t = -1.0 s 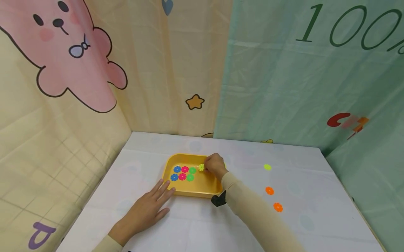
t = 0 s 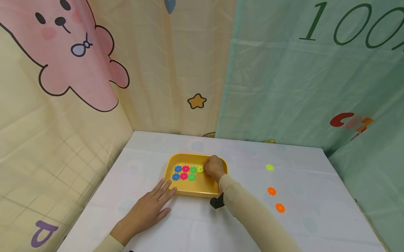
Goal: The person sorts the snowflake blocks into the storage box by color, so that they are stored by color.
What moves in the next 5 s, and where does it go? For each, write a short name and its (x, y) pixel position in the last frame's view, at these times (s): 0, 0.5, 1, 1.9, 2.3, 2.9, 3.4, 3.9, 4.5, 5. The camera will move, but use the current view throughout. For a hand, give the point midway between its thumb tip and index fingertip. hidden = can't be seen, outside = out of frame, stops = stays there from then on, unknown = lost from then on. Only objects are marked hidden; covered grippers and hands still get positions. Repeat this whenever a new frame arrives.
right hand: (203, 168) (205, 168) (207, 158) (262, 154) (274, 161) (274, 165) (269, 168) stops

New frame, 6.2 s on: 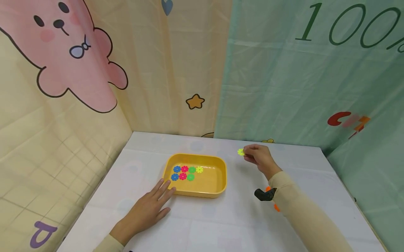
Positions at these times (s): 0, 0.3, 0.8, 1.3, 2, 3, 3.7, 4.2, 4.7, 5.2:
yellow snowflake block: (241, 152) (232, 152) (221, 155) (212, 160) (202, 170) (198, 177) stops
right hand: (243, 149) (234, 149) (223, 152) (213, 157) (203, 168) (200, 176) (202, 169) (213, 157) (236, 154) (265, 156)

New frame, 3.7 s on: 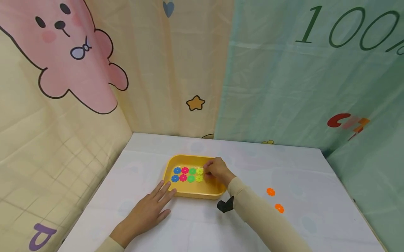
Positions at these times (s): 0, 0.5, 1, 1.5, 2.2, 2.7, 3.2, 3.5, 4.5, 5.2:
orange snowflake block: (271, 192) (271, 192) (271, 192) (271, 192) (271, 192) (271, 192) (271, 192) (271, 192) (270, 194) (265, 185)
right hand: (202, 171) (214, 159) (237, 155) (265, 158) (278, 173) (275, 184) (271, 188) (271, 189) (269, 192) (264, 181)

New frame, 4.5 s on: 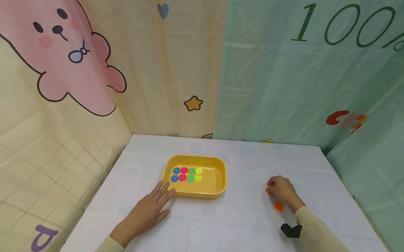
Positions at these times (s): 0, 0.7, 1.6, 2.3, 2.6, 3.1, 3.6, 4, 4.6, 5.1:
orange snowflake block: (269, 191) (264, 182) (245, 166) (229, 163) (222, 163) (213, 162) (208, 165) (207, 168) (205, 172) (205, 172)
right hand: (268, 190) (263, 179) (245, 163) (229, 160) (221, 160) (213, 160) (208, 163) (207, 167) stops

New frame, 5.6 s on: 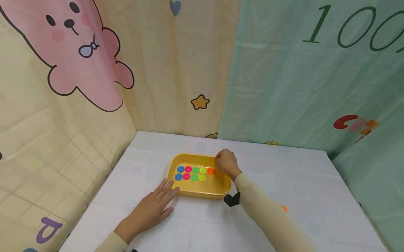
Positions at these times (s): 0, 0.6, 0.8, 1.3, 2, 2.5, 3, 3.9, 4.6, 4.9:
orange snowflake block: (284, 209) (284, 209) (284, 209) (284, 209) (284, 209) (284, 209) (284, 209) (284, 212) (267, 188) (262, 180)
right hand: (215, 162) (240, 159) (249, 162) (264, 171) (282, 191) (280, 202) (280, 206) (281, 208) (267, 185) (262, 177)

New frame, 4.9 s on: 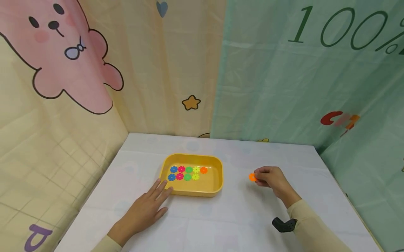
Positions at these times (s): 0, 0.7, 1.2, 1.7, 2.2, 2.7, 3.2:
orange snowflake block: (253, 177) (235, 165) (221, 163) (213, 164) (207, 169) (203, 174) hidden
right hand: (254, 174) (235, 161) (221, 160) (212, 161) (206, 168) (204, 171) unknown

